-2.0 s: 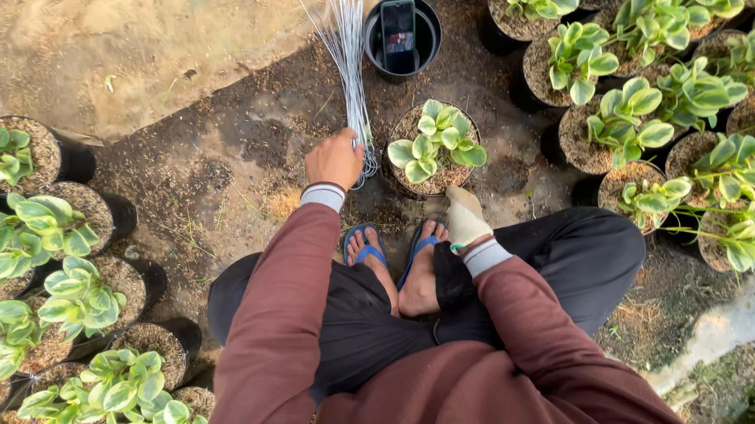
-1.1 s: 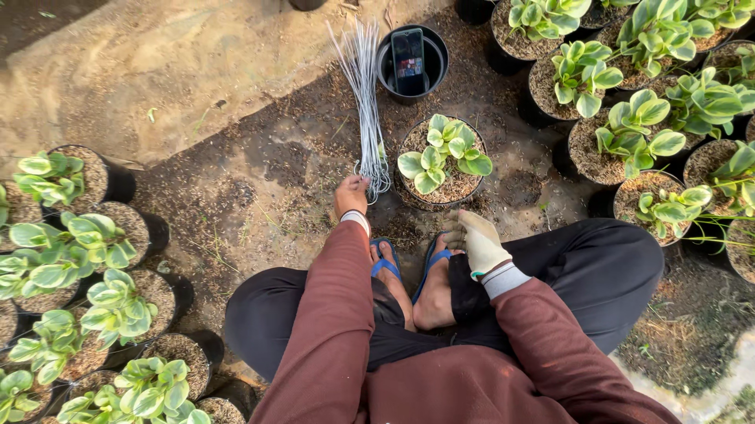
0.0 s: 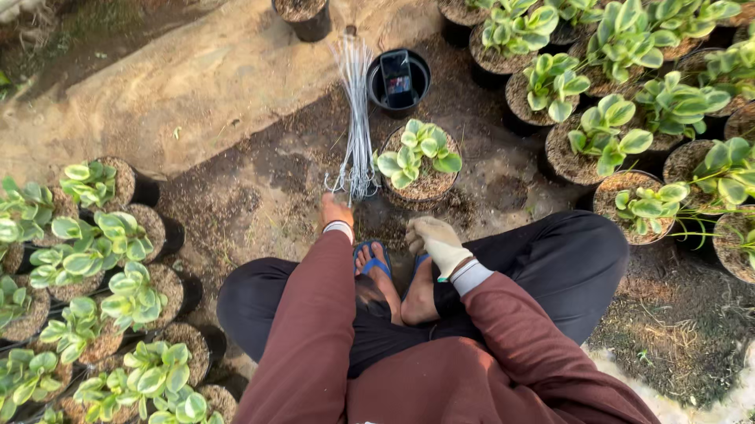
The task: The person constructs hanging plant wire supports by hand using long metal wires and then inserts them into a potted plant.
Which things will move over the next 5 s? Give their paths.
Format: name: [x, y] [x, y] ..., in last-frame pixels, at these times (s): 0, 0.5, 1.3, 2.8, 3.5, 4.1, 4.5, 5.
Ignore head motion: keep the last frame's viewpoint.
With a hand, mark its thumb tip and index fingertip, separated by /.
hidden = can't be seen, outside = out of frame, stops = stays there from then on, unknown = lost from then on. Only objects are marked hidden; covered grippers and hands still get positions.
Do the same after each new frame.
three-strand wire hanger with hook: [353, 159] [356, 191] [286, 227] [388, 128] [379, 143] [349, 154] [329, 146] [259, 172]
wire hanger with hook: [344, 147] [339, 179] [330, 172] stops
left hand: [346, 204]/[335, 198] [363, 235]/[357, 236] [295, 224]/[284, 223] [367, 123]/[374, 145] [341, 125]/[351, 140] [341, 146]/[382, 151] [330, 120]/[355, 126] [155, 103]/[176, 112]
right hand: [418, 222]/[410, 227] [410, 227]/[403, 230] [366, 235]/[362, 202] [420, 144]/[402, 148] [397, 183]/[381, 179] [371, 185]/[367, 194] [364, 171]/[350, 172] [374, 249]/[368, 255]

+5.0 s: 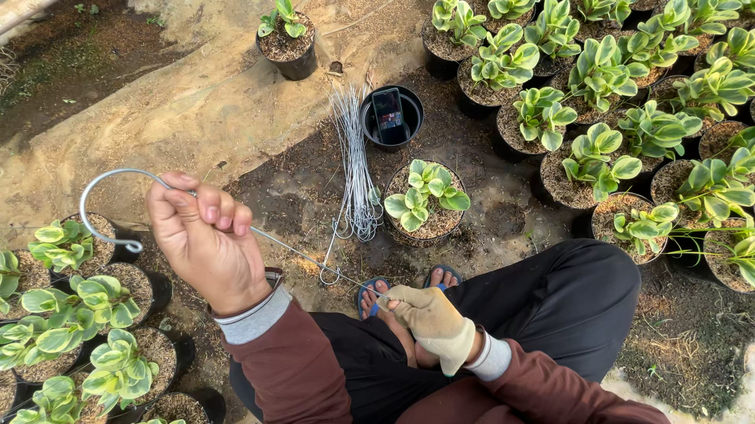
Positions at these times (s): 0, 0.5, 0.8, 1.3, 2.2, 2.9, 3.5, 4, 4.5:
three-strand wire hanger with hook: [274, 240] [286, 235] [315, 206] [321, 190] [427, 154] [437, 159] [474, 188] [546, 260] [569, 281]
left hand: [171, 188]/[194, 195] [174, 159]/[190, 148] [219, 112]/[238, 102] [257, 133]/[248, 102] [440, 204]/[458, 204] [445, 210]/[466, 209] [478, 236]/[502, 220] [447, 243]/[460, 243] [485, 283]/[494, 294]
right hand: [390, 303]/[384, 309] [418, 318]/[410, 326] [424, 310]/[416, 322] [433, 288]/[423, 304] [454, 233]/[440, 228] [448, 246]/[439, 240] [481, 260]/[465, 253] [632, 325]/[636, 303] [734, 269]/[726, 269]

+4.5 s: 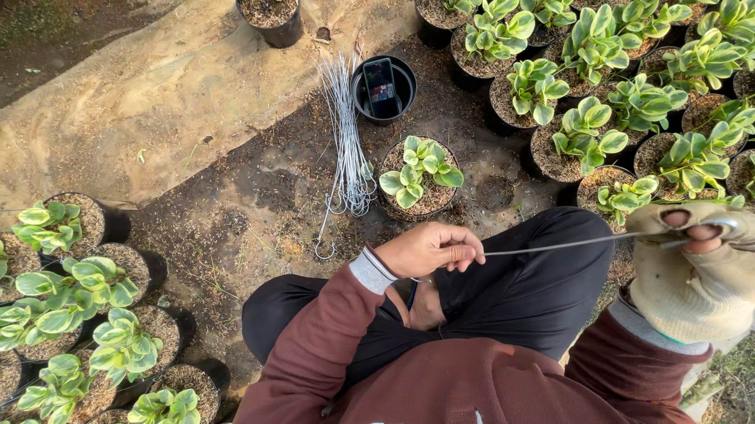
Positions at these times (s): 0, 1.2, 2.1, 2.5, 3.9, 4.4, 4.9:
three-strand wire hanger with hook: [554, 246] [516, 162] [487, 142] [475, 133] [495, 146] [518, 147] [538, 135]
left hand: [473, 249]/[481, 260] [471, 228]/[472, 224] [458, 214]/[454, 213] [457, 210]/[453, 208] [453, 204]/[451, 201] [442, 190]/[454, 185] [445, 201]/[463, 185]
right hand: [711, 232]/[704, 233] [497, 216]/[477, 179] [473, 203]/[472, 202] [496, 187]/[496, 170] [480, 195]/[477, 196] [501, 169]/[499, 170] [530, 154]/[528, 146]

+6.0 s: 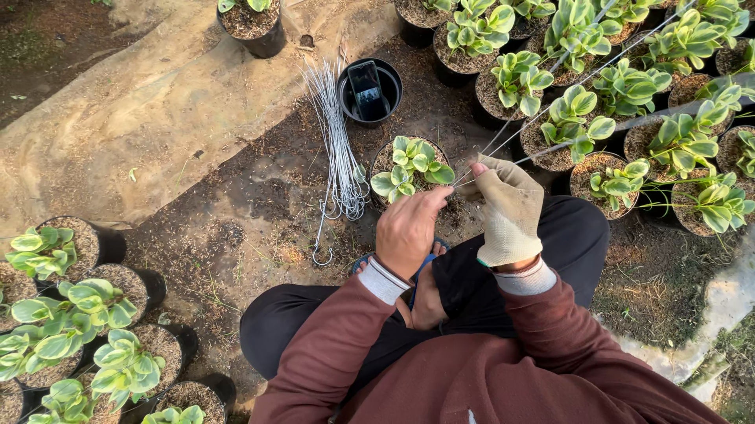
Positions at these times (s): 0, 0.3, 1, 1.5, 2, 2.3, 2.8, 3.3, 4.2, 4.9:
three-strand wire hanger with hook: [531, 120] [525, 119] [514, 122] [509, 125] [515, 127] [517, 130] [503, 133] [501, 122] [552, 162] [531, 172]
left hand: [440, 205]/[445, 187] [435, 199]/[444, 178] [441, 203]/[443, 184] [429, 197]/[432, 182] [431, 200]/[436, 187] [434, 202]/[434, 192] [440, 205]/[442, 201] [427, 195]/[432, 187] [426, 207]/[433, 198] [414, 223]/[422, 226]
right hand: [479, 164]/[475, 162] [478, 164]/[469, 160] [469, 168]/[461, 162] [470, 170]/[460, 163] [471, 173]/[454, 159] [470, 174]/[451, 167] [475, 178]/[454, 171] [557, 157]/[522, 148] [694, 138]/[684, 126] [753, 122]/[698, 96]

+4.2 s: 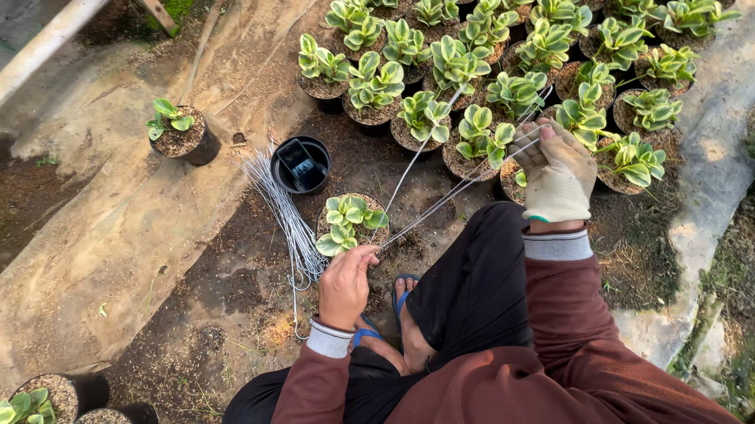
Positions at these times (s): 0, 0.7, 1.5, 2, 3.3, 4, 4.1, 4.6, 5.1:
three-strand wire hanger with hook: [454, 183] [437, 198] [434, 198] [335, 222] [323, 199] [321, 161] [329, 161] [342, 168] [333, 168]
left hand: [367, 256]/[371, 246] [366, 273]/[374, 274] [351, 290]/[358, 287] [251, 307]/[241, 301] [310, 173]/[303, 175] [365, 259]/[370, 269] [356, 258]/[365, 264] [346, 244]/[361, 253] [340, 241]/[345, 262]
right hand: [552, 128]/[544, 120] [568, 108]/[526, 101] [524, 111]/[517, 117] [440, 165]/[435, 128] [389, 282]/[383, 279] [384, 254]/[379, 247] [383, 253]/[372, 239] [379, 242]/[367, 222] [374, 239]/[365, 224]

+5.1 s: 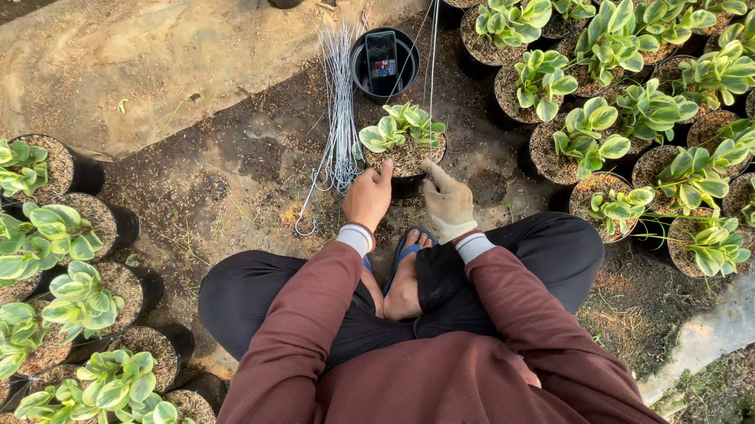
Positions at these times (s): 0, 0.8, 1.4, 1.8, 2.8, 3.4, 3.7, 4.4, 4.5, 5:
three-strand wire hanger with hook: [428, 82] [426, 75] [433, 79] [436, 73] [441, 79] [480, 72] [482, 79] [532, 104] [530, 103] [489, 114]
variegated plant in black pot: [403, 144] [402, 143] [402, 143] [402, 141] [415, 140] [414, 142] [415, 141] [419, 147] [422, 149] [423, 156]
left hand: [389, 164]/[381, 187] [407, 163]/[400, 164] [403, 185]/[403, 174] [404, 184]/[404, 174] [419, 191]/[418, 167] [416, 180]/[412, 176] [418, 178]/[412, 177] [424, 185]/[416, 176] [430, 190]/[423, 182] [438, 193]/[434, 193]
right hand: [426, 181]/[426, 162] [423, 181]/[423, 162] [426, 182]/[425, 163] [425, 181]/[425, 161] [423, 178]/[427, 154] [421, 171]/[428, 173] [430, 183]/[429, 166] [436, 175]/[436, 173] [440, 173]/[443, 173] [450, 172]/[453, 164]

